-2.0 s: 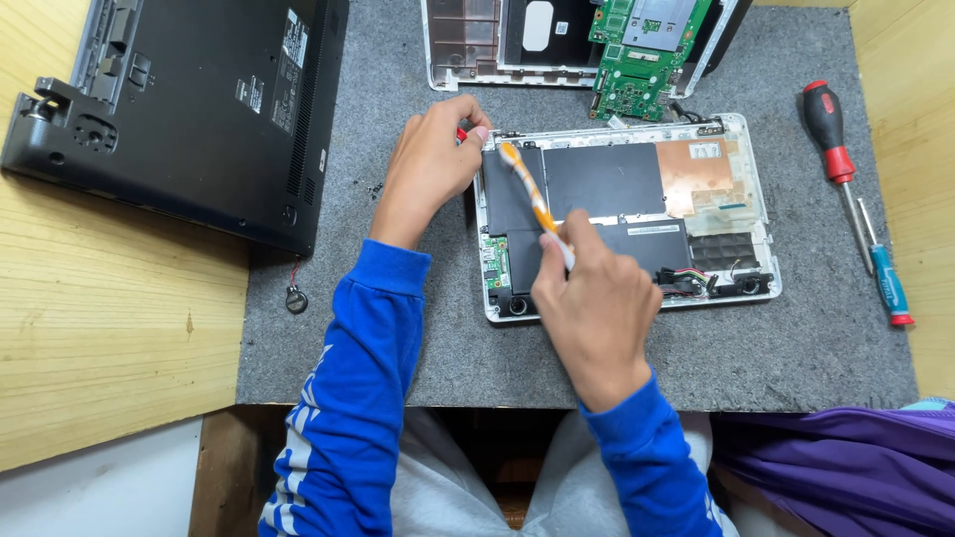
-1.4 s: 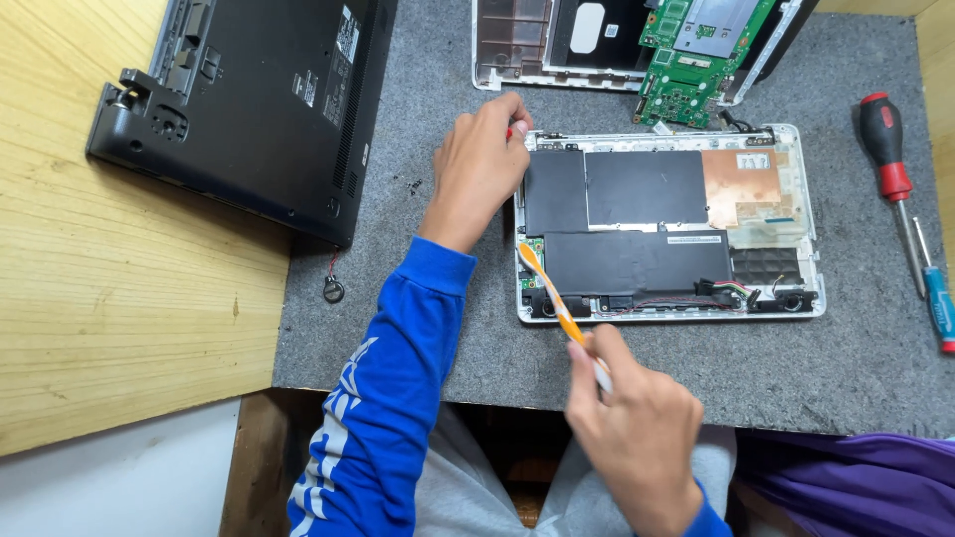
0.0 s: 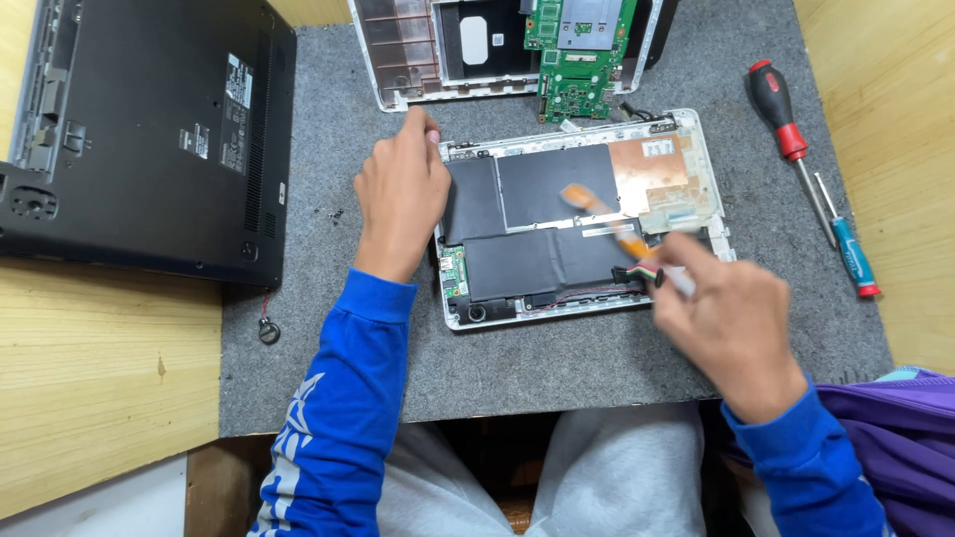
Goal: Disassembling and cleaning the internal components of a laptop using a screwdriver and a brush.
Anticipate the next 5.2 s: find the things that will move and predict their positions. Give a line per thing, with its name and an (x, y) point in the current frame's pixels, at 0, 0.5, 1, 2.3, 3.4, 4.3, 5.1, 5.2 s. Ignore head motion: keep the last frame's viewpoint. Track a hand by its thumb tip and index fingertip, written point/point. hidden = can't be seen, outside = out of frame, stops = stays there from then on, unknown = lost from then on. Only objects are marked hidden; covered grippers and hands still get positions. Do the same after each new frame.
orange and white toothbrush: (627, 239) (554, 235) (704, 281) (799, 175) stops
green motherboard: (580, 45) (580, 45) (580, 45) (584, 56) (694, 124) (652, 167) (672, 175) (670, 178)
open white laptop chassis with battery: (582, 219) (579, 225) (571, 227) (574, 239) stops
left hand: (425, 138)/(428, 141) (425, 141)/(426, 144) (427, 137)/(432, 140) (418, 150)/(392, 122) (645, 162)/(629, 144) (637, 166)/(613, 135) (650, 196)/(636, 154) (651, 197)/(635, 160)
right hand: (666, 277)/(660, 268) (590, 253)/(605, 254) (698, 317)/(717, 326) (632, 23)/(645, 32) (727, 140)/(744, 139) (671, 244)/(685, 236) (673, 225)/(683, 229) (675, 237)/(686, 229)

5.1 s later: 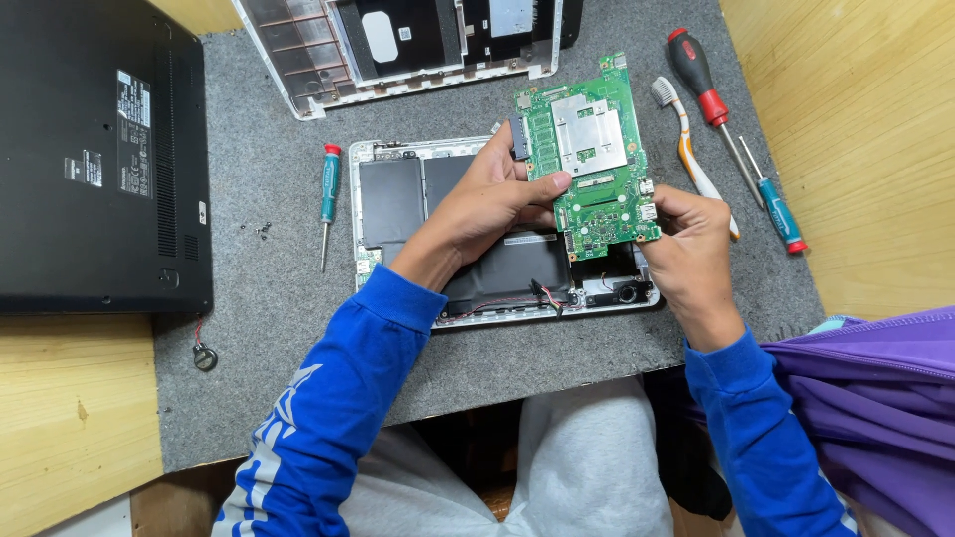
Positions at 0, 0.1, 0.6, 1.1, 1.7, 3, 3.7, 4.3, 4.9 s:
green motherboard: (589, 158) (588, 160) (585, 154) (592, 171) (598, 182) (602, 176) (607, 158) (614, 156) (618, 158)
left hand: (570, 181)/(555, 140) (572, 182)/(555, 146) (564, 157)/(550, 134) (573, 177)/(561, 149) (584, 196)/(573, 157) (583, 195)/(536, 130) (591, 184)/(574, 136) (590, 171)/(582, 120) (595, 183)/(587, 133)
right hand: (597, 208)/(606, 211) (600, 219)/(608, 211) (602, 235)/(608, 220) (607, 226)/(614, 224) (601, 226)/(622, 235) (599, 237)/(606, 236) (600, 213)/(613, 203) (605, 196)/(617, 188) (605, 203)/(641, 173)

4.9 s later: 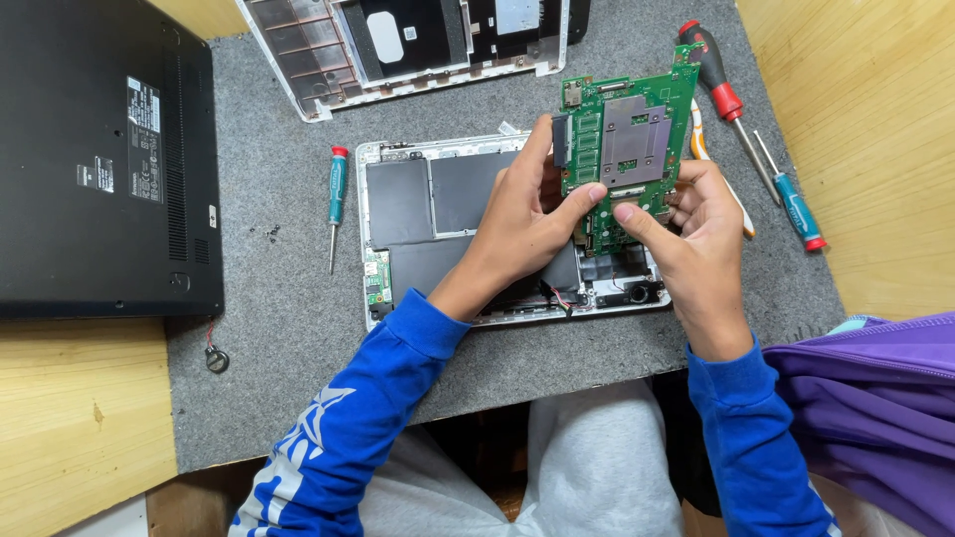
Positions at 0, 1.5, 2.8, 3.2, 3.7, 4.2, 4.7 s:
green motherboard: (627, 155) (639, 156) (608, 161) (611, 161) (610, 177) (607, 190) (605, 194)
left hand: (603, 181)/(594, 130) (609, 181)/(594, 150) (591, 187)/(580, 118) (595, 188)/(582, 125) (596, 200)/(590, 149) (572, 184)/(546, 100) (566, 184)/(545, 108)
right hand: (613, 201)/(650, 170) (629, 198)/(629, 167) (646, 201)/(658, 174) (625, 193)/(636, 172) (648, 196)/(660, 155) (644, 205)/(654, 163) (647, 201)/(654, 168)

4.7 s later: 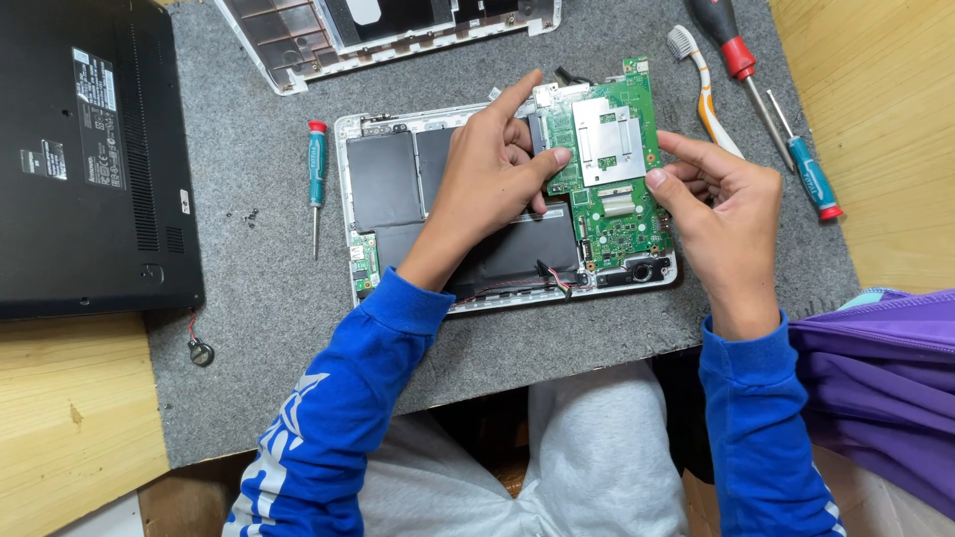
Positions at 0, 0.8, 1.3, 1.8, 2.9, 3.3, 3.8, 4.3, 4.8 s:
large red and black screwdriver: (737, 57) (737, 57) (737, 57) (737, 57) outside outside (722, 24) (722, 12) (696, 23)
left hand: (563, 154)/(538, 69) (569, 162)/(555, 94) (570, 166)/(551, 95) (569, 174)/(552, 112) (204, 69)/(234, 36) (216, 241)/(219, 241) (207, 227)/(221, 227) (241, 159)/(249, 162) (485, 102)/(487, 89)
right hand: (651, 171)/(659, 134) (648, 181)/(665, 147) (641, 189)/(669, 140) (639, 214)/(640, 165) outside/(781, 25) outside outside outside outside

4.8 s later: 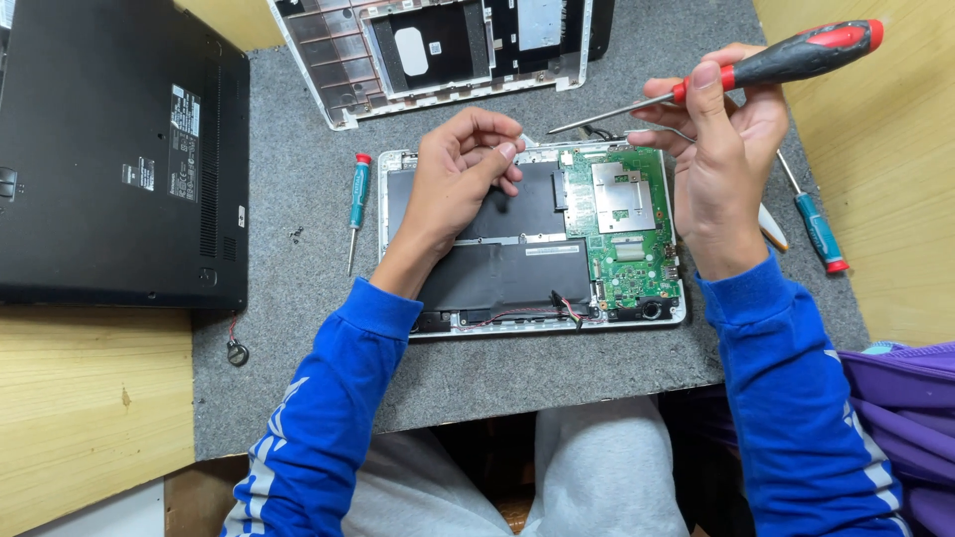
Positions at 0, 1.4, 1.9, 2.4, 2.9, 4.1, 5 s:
large red and black screwdriver: (698, 88) (616, 143) (693, 113) (666, 116) (663, 118) (659, 128) (658, 128)
tiny screw: hidden (488, 140) (556, 181) (557, 210) stops
left hand: (513, 143)/(515, 132) (492, 142)/(483, 134) (515, 158)/(526, 133) (553, 204)/(560, 190) (552, 205)/(562, 190) (553, 204)/(560, 189) (559, 207)/(553, 195)
right hand: (700, 62)/(708, 65) (601, 142)/(637, 128) (690, 91)/(709, 78) (643, 104)/(666, 87) (634, 107)/(655, 89) (633, 115)/(653, 97) (631, 115)/(653, 98)

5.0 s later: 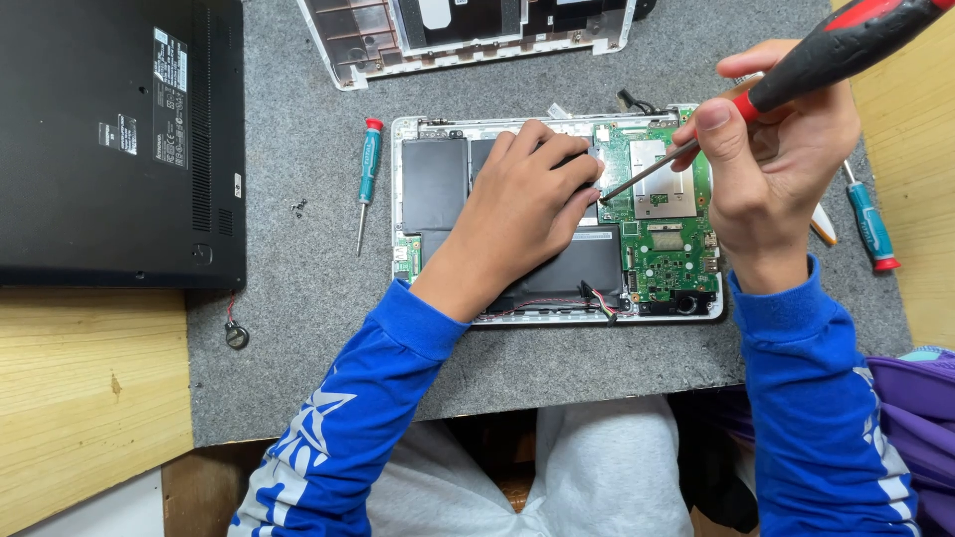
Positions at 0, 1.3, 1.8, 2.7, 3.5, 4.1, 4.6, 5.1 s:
large red and black screwdriver: (742, 109) (768, 90) (773, 86) (815, 83) (753, 116) (787, 96) (782, 101) (799, 94)
tiny screw: (603, 200) hidden hidden hidden hidden hidden hidden (601, 162)
left hand: (595, 191)/(590, 178) (592, 200)/(611, 164) (595, 184)/(598, 180) (580, 163)/(595, 132) (581, 166)/(580, 163) (581, 163)/(588, 147) (572, 161)/(580, 160) (568, 163)/(584, 151)
right hand: (705, 91)/(729, 70) (731, 74)/(769, 54) (742, 79)/(779, 54) (784, 77)/(824, 52) (710, 108)/(762, 86) (750, 90)/(795, 70) (741, 95)/(792, 69) (759, 80)/(799, 64)

